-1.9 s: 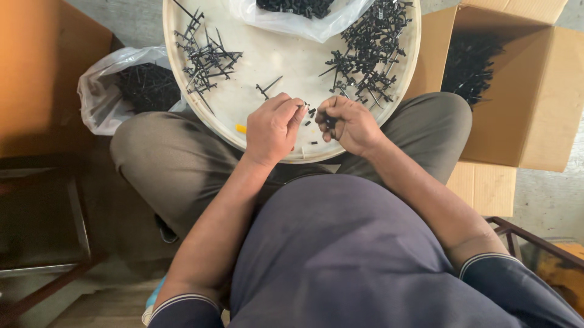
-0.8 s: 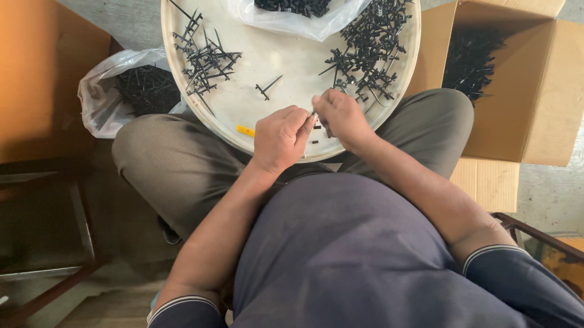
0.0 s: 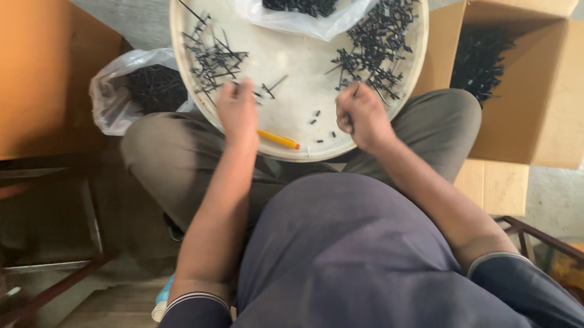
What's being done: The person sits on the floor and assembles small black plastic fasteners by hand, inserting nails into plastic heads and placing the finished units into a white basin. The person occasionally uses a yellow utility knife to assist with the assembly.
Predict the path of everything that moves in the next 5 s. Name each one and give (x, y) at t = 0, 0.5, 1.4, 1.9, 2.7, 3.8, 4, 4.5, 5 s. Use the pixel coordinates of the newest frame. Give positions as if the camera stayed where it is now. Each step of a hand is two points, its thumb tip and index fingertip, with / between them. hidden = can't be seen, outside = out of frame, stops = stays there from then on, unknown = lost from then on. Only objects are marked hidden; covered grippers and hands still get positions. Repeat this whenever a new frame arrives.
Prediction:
black plastic sprue with caps: hidden hidden (322, 109) (311, 100) (326, 88) (311, 82) (290, 89) (305, 93) (310, 84)
handful of small black caps: (349, 118) (373, 131) (352, 110) (339, 101) (337, 97) (330, 95) (324, 104) (329, 89) (333, 96)
left hand: (253, 82)/(252, 92) (323, 108)/(319, 84) (312, 102)/(315, 111) (308, 96)/(310, 94) (326, 91)/(323, 85) (313, 80)/(308, 80) (290, 73)/(286, 91) (306, 75)/(299, 88) (313, 78)/(303, 82)
right hand: (342, 98)/(344, 100) (372, 108)/(371, 123) (339, 110)/(337, 106) (321, 95)/(329, 102) (330, 69)/(339, 85) (317, 79)/(319, 98) (312, 95)/(325, 100) (320, 84)/(317, 84) (327, 78)/(322, 87)

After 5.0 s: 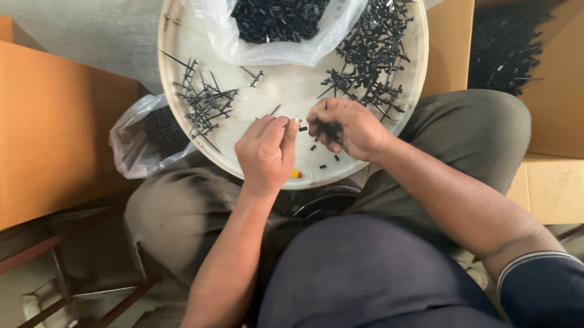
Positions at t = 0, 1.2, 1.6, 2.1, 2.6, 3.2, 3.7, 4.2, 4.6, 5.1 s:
black plastic sprue with caps: hidden (342, 124) (300, 132) (316, 133) (300, 130) (298, 130) (300, 135) (274, 144) hidden hidden
handful of small black caps: (328, 129) (367, 81) (345, 106) (330, 133) (321, 133) (331, 133) (326, 133) (315, 152) (332, 140) (391, 74)
left hand: (298, 120)/(288, 125) (345, 126)/(336, 126) (297, 127)/(293, 133) (313, 138)/(305, 141) (295, 123)/(287, 132) (292, 118)/(283, 140) (303, 125)/(293, 138) (270, 126)/(265, 140) (245, 113)/(223, 105) (330, 105)/(327, 82)
right hand: (319, 113)/(316, 122) (382, 41)/(368, 60) (325, 106)/(327, 108) (312, 108)/(319, 122) (302, 134)/(312, 136) (318, 124)/(314, 122) (316, 113)/(319, 124) (301, 155)/(310, 152) (324, 123)/(319, 127) (404, 37)/(392, 55)

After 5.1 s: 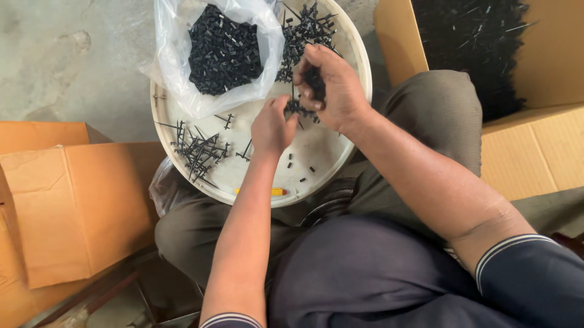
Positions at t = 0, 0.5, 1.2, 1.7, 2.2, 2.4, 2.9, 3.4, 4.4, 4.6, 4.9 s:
black plastic sprue with caps: (292, 106) (278, 117) (275, 111) (269, 121) (269, 133) (270, 132) (262, 128) (253, 145) (259, 139) (264, 135) (256, 144)
handful of small black caps: (314, 81) (311, 83) (306, 87) (302, 104) (296, 113) (294, 117) (293, 131) (286, 137) (292, 139) (286, 136) (284, 139)
left hand: (296, 115)/(288, 97) (278, 119)/(273, 111) (277, 120)/(272, 113) (265, 124)/(269, 112) (274, 138)/(267, 124) (269, 132)/(264, 133) (259, 131)/(255, 135) (249, 127)/(248, 143) (252, 131)/(248, 144) (256, 132)/(251, 150) (248, 128)/(246, 146)
right hand: (312, 49)/(309, 66) (306, 50)/(308, 65) (284, 82)/(289, 89) (280, 91)/(282, 100) (272, 120)/(282, 121) (271, 118)/(286, 123) (279, 113)/(282, 123) (268, 145)/(280, 144) (275, 126)/(276, 135) (264, 142)/(276, 146) (267, 147)/(278, 142)

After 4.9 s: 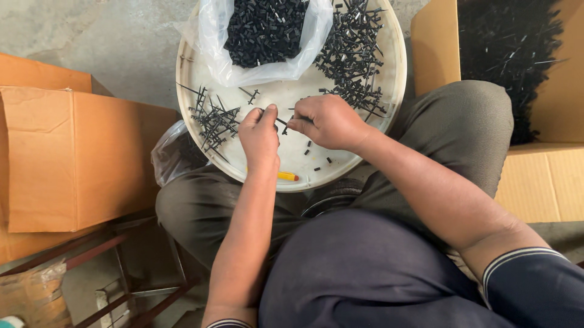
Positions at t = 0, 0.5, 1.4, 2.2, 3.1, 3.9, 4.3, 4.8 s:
black plastic sprue with caps: (280, 121) (287, 109) hidden hidden hidden hidden hidden hidden
black plastic sprue with caps: hidden hidden (299, 105) (295, 110) (289, 119) (282, 119) (294, 121) (284, 115)
handful of small black caps: (310, 120) (320, 105) (329, 97) (319, 115) (322, 118) (321, 117) (319, 112) (323, 124)
left hand: (273, 104)/(269, 123) (290, 100)/(290, 118) (297, 104)/(297, 108) (296, 112)/(290, 114) (283, 110)/(285, 124) (277, 110)/(283, 119) (294, 116)/(288, 129) (291, 113)/(282, 119)
right hand: (291, 126)/(303, 122) (301, 108)/(313, 113) (318, 71)/(318, 87) (310, 93)/(312, 105) (300, 115)/(311, 112) (306, 107)/(306, 105) (297, 111)/(304, 115) (308, 106)/(308, 115)

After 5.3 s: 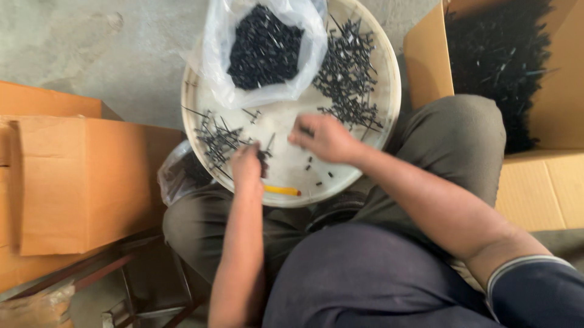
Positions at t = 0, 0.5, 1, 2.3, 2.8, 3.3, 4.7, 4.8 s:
black plastic sprue with caps: hidden (317, 133) (298, 139) (297, 155) (284, 150) (297, 154) (254, 147) (246, 146)
handful of small black caps: (308, 133) (334, 99) (332, 109) (319, 157) (328, 150) (318, 149) (322, 155) (319, 134)
left hand: (257, 139)/(258, 147) (318, 136)/(307, 130) (297, 138)/(297, 137) (290, 150)/(287, 153) (278, 139)/(275, 157) (289, 143)/(288, 157) (248, 140)/(249, 148) (239, 141)/(242, 145)
right hand: (290, 134)/(296, 134) (333, 70)/(328, 86) (326, 81)/(324, 97) (303, 154)/(310, 161) (315, 138)/(317, 143) (303, 143)/(302, 144) (317, 137)/(315, 145) (311, 112)/(308, 119)

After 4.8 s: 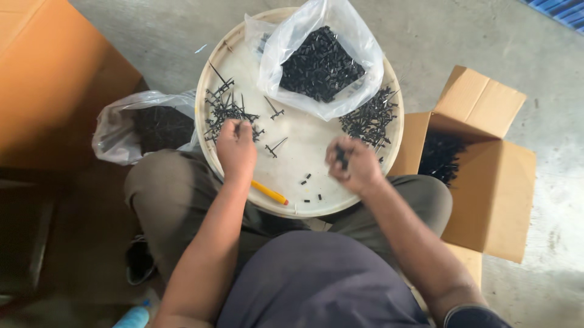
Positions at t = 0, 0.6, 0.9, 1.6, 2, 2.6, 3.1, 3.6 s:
pile of bare black sprues: (229, 113) (229, 113) (229, 113) (224, 99) (220, 108) (224, 91) stops
left hand: (247, 123)/(245, 128) (233, 102)/(231, 101) (283, 129)/(281, 124) (283, 134)/(277, 135) (273, 155)/(268, 147) (171, 126)/(172, 120) (150, 111)/(151, 109) (186, 167)/(159, 146)
right hand: (343, 136)/(338, 140) (288, 142)/(290, 119) (270, 150)/(261, 113) (243, 113)/(247, 86) (231, 162)/(217, 140) (276, 180)/(270, 167) (351, 164)/(356, 157) (344, 159)/(352, 139)

